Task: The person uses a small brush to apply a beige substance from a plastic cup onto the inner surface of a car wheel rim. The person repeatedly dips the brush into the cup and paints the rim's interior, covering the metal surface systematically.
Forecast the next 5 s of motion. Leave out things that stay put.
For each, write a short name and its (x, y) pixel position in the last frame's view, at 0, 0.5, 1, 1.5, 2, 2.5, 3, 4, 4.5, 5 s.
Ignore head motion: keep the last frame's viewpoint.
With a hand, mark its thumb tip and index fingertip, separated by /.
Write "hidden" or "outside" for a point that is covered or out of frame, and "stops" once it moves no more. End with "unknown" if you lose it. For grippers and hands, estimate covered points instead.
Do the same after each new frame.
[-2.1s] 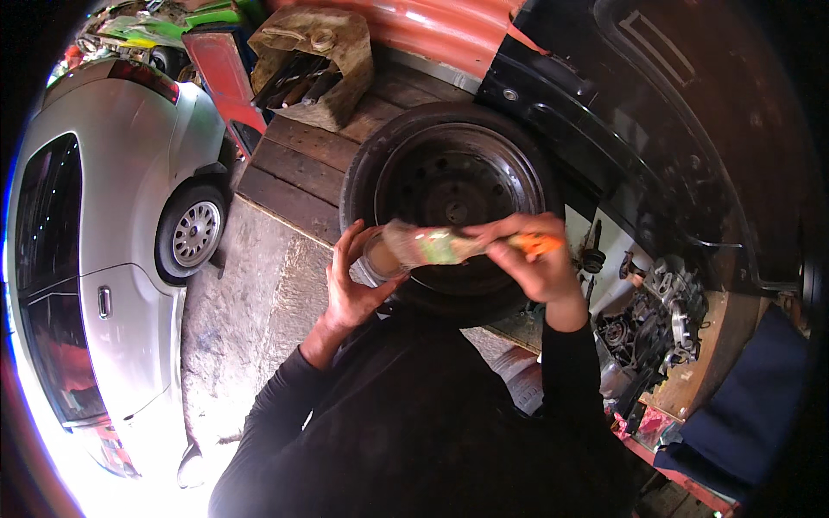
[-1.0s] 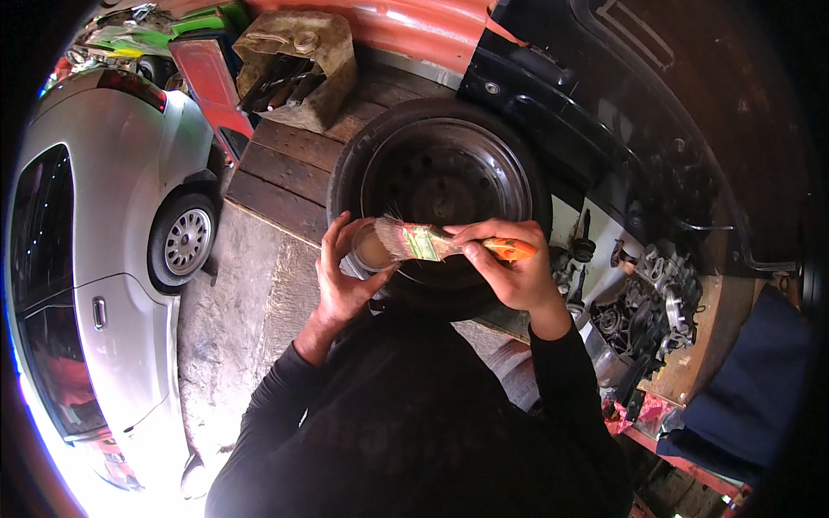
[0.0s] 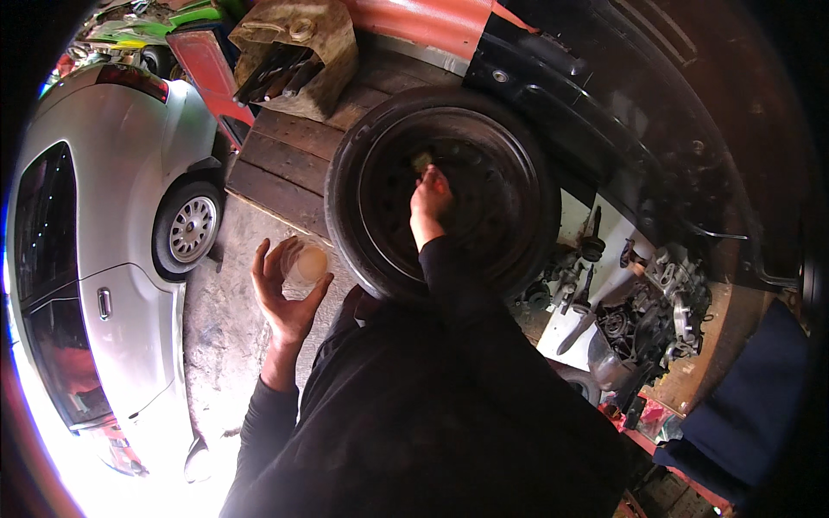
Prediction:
orange-handled paintbrush: (426, 170) (415, 172) (409, 187) (408, 203) (420, 206) (418, 213) (434, 222) (470, 208) (461, 225) (417, 217)
clear plastic cup of beige substance: (304, 265) (300, 259) (303, 256) (316, 247) stops
left hand: (327, 275)/(265, 238) (321, 270)/(259, 233) (323, 266)/(261, 228) (335, 260)/(276, 216) (340, 261)/(282, 215) stops
right hand: (431, 166)/(425, 169) (427, 171)/(423, 172) (420, 183)/(416, 182) (414, 195)/(410, 195) (420, 200)/(417, 203) (421, 209)/(418, 209) (434, 216)/(431, 215) (470, 216)/(470, 214) (457, 220)/(459, 224) (414, 228)/(411, 224)

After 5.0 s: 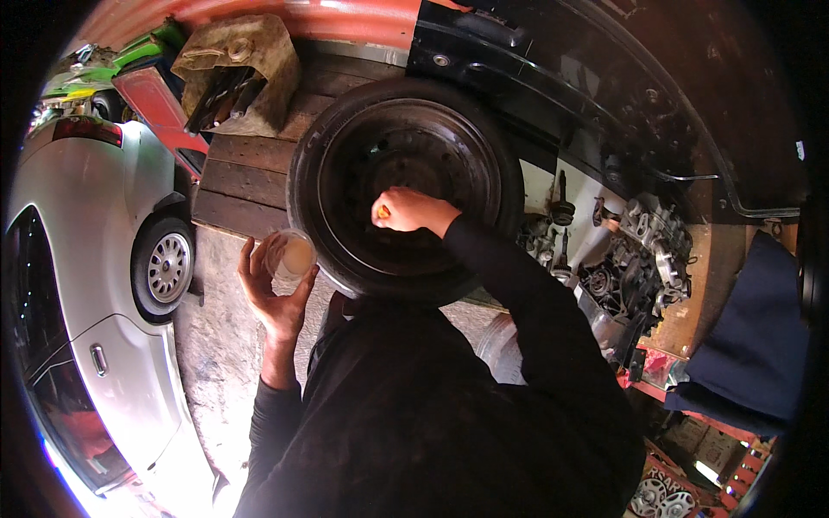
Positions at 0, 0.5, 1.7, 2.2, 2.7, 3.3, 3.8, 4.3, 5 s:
orange-handled paintbrush: (383, 212) (457, 192) (448, 162) (455, 196) (452, 188) (445, 163) (379, 155) (385, 153) (412, 155)
clear plastic cup of beige substance: (290, 256) (301, 250) (299, 251) (297, 254) (293, 258) (284, 265) (286, 263) (284, 265) (280, 270)
left hand: (314, 267)/(250, 236) (322, 262)/(259, 227) (319, 263)/(255, 231) (319, 266)/(257, 232) (315, 269)/(252, 237) (305, 272)/(241, 245) (308, 274)/(244, 244) (305, 277)/(241, 244) (301, 282)/(237, 248)
right hand: (383, 224)/(379, 221) (454, 196)/(452, 195) (445, 180)/(446, 179) (431, 210)/(435, 202) (423, 196)/(428, 196) (431, 193)/(431, 193) (373, 180)/(369, 174) (388, 153)/(386, 148) (418, 151)/(419, 148)

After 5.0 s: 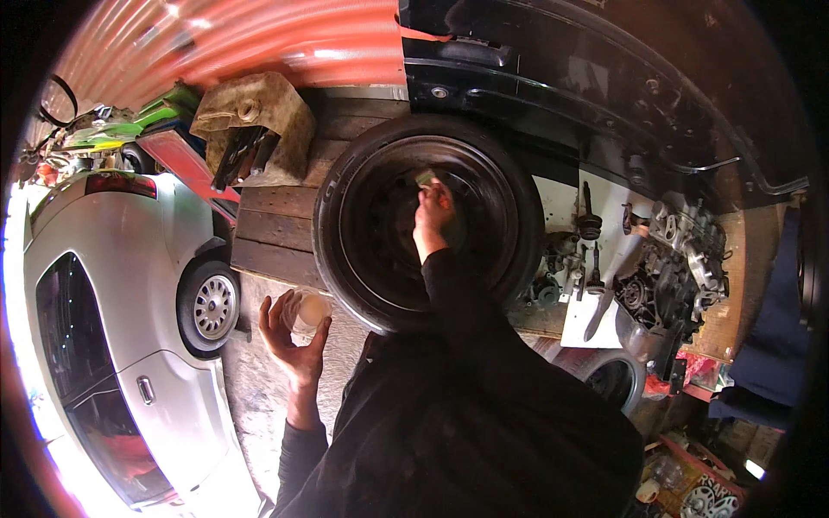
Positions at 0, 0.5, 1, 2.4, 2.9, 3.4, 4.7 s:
orange-handled paintbrush: (429, 185) (404, 195) (382, 217) (414, 254) (446, 251) (419, 190) (429, 185)
clear plastic cup of beige substance: (307, 311) (309, 305) (311, 304) hidden (318, 297) (320, 297) (325, 296)
right hand: (434, 181)/(435, 178) (415, 186)/(411, 185) (381, 210)/(379, 213) (411, 253)/(409, 253) (443, 247)/(445, 245) (419, 200)/(413, 196) (416, 205)/(422, 208)

